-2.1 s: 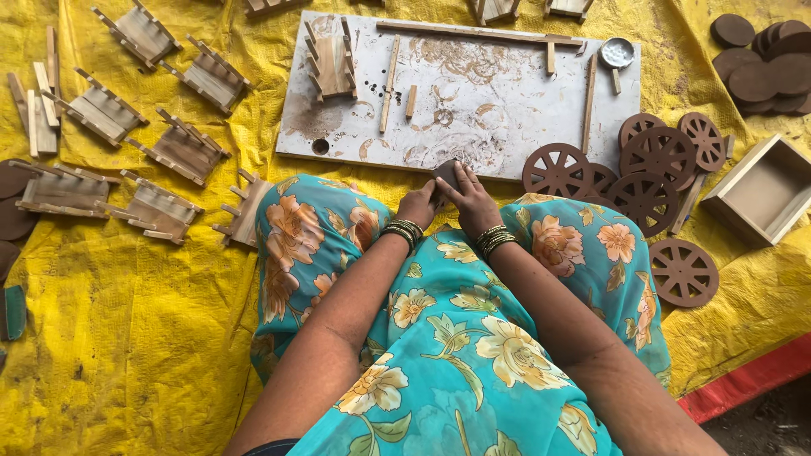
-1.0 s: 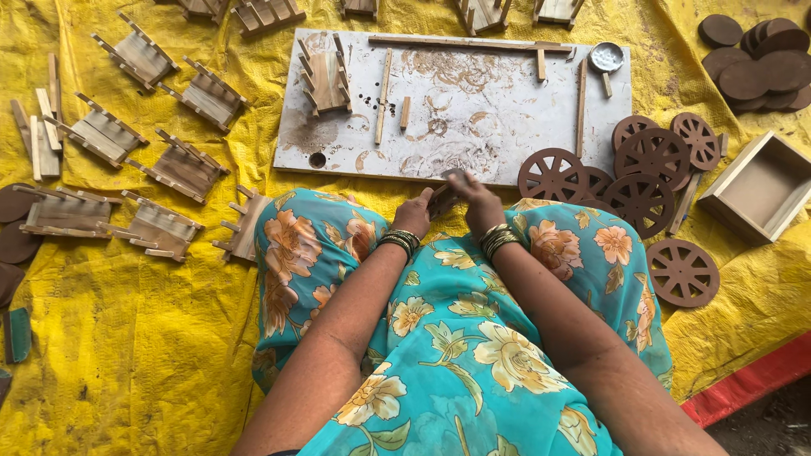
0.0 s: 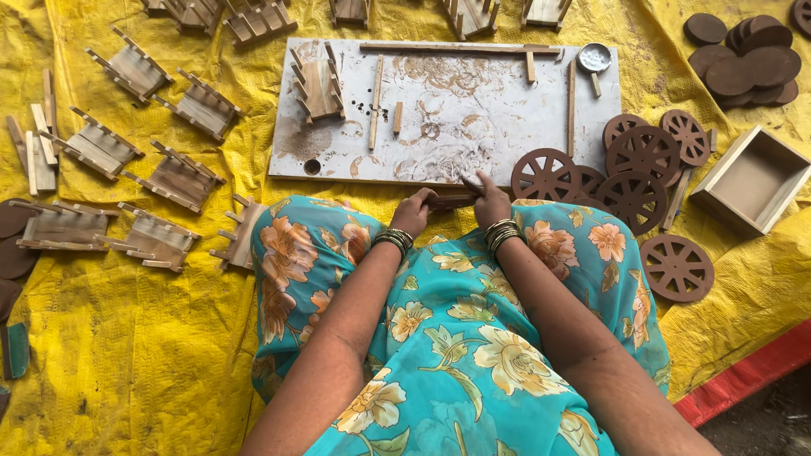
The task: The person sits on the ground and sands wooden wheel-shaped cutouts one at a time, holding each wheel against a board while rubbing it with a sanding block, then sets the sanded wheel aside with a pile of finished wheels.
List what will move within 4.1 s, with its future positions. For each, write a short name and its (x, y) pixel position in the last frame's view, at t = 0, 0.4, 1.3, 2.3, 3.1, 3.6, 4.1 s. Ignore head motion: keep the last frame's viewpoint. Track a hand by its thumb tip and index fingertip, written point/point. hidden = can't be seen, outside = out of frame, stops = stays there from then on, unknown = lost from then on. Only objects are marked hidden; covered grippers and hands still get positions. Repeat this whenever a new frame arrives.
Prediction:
dark folded sandpaper block: (471, 182) (444, 181) (467, 178) (463, 182) (457, 180) (457, 179) (463, 177)
right hand: (479, 201)/(472, 173) (463, 205)/(439, 180) (475, 195)/(457, 167) (449, 190)/(454, 170) (454, 190)/(458, 162) stops

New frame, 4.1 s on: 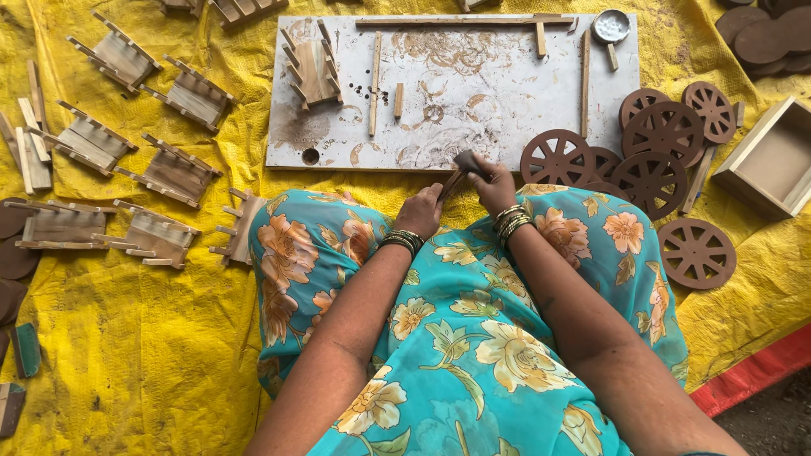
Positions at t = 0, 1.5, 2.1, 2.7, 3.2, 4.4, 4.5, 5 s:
brown spoked wooden wheel: (451, 184) (398, 146) (441, 168) (444, 168) (447, 173) (446, 169) (439, 166) (437, 166)
dark folded sandpaper block: (469, 162) (484, 154) (479, 162) (467, 170) (467, 169) (463, 166) (444, 180) (441, 181)
left hand: (441, 202)/(440, 187) (386, 155)/(379, 143) (427, 187)/(418, 167) (438, 183)/(435, 171) (440, 190)/(436, 168) (438, 184)/(435, 162) (432, 187)/(429, 173) (430, 182)/(426, 166)
right hand: (462, 171)/(466, 145) (485, 161)/(492, 140) (475, 171)/(489, 142) (469, 177)/(476, 144) (467, 180)/(474, 146) (465, 176)/(471, 149) (456, 186)/(456, 159) (449, 188)/(451, 159)

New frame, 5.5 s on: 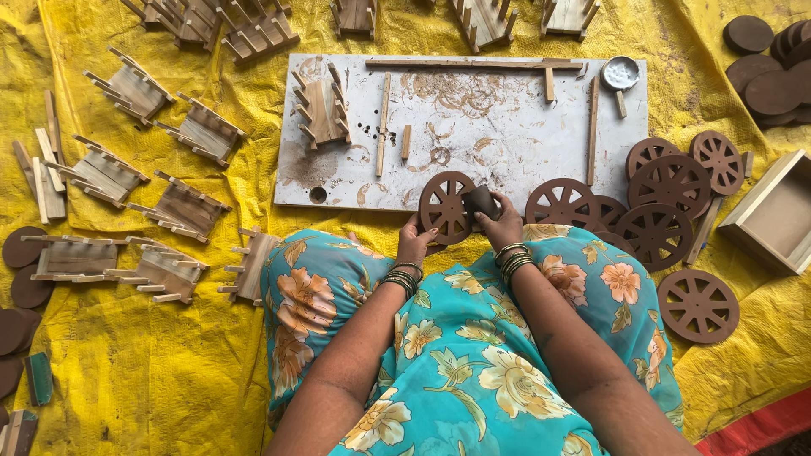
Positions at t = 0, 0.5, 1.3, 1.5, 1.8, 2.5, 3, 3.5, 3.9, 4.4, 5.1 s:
brown spoked wooden wheel: (449, 208) (454, 210) (449, 206) (442, 204) (446, 204) (436, 197) (436, 202) (434, 189) (464, 193) (450, 197) (434, 192)
dark folded sandpaper block: (479, 201) (488, 202) (483, 199) (460, 208) (476, 199) (453, 217) (469, 209) (514, 205) (533, 207) (509, 203) (460, 210)
left hand: (437, 229)/(436, 212) (443, 229)/(441, 206) (441, 222)/(437, 200) (436, 224)/(430, 205) (437, 225)/(431, 204) (432, 217)/(422, 192) (430, 223)/(422, 197) (435, 218)/(422, 202) (457, 226)/(442, 206) (437, 220)/(427, 203) (424, 210)/(414, 193)
right hand: (474, 213)/(488, 190) (489, 198)/(494, 182) (482, 203)/(485, 196) (465, 216)/(474, 209) (468, 214)/(480, 213) (452, 229)/(460, 221) (467, 213)/(472, 208) (521, 201)/(510, 200) (542, 198)/(529, 204) (519, 196)/(498, 203) (456, 213)/(468, 199)

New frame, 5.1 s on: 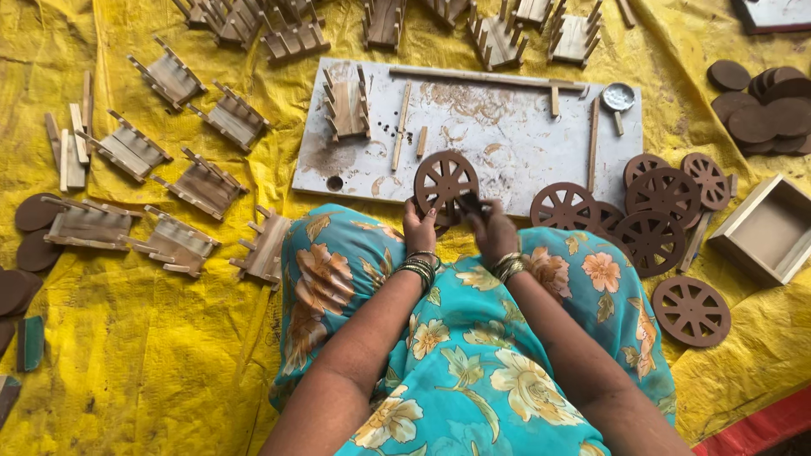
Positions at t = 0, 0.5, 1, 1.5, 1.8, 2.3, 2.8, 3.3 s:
brown spoked wooden wheel: (446, 187) (423, 175) (441, 178) (440, 193) (444, 200) (446, 208) (437, 188) (461, 182)
dark folded sandpaper block: (469, 205) (478, 200) (489, 194) (499, 187) (465, 210) (450, 221) (496, 173) (494, 153)
left hand: (435, 203)/(427, 187) (409, 205)/(399, 189) (424, 204)/(417, 189) (426, 205)/(417, 187) (433, 211)/(427, 193) (437, 219)/(429, 200) (424, 205)/(418, 195) (443, 190)/(437, 173)
right hand: (465, 208)/(477, 196) (410, 258)/(405, 248) (429, 224)/(423, 220) (493, 196)/(488, 192) (475, 217)/(486, 205) (456, 229)/(464, 214) (493, 181)/(501, 170) (494, 164)/(491, 165)

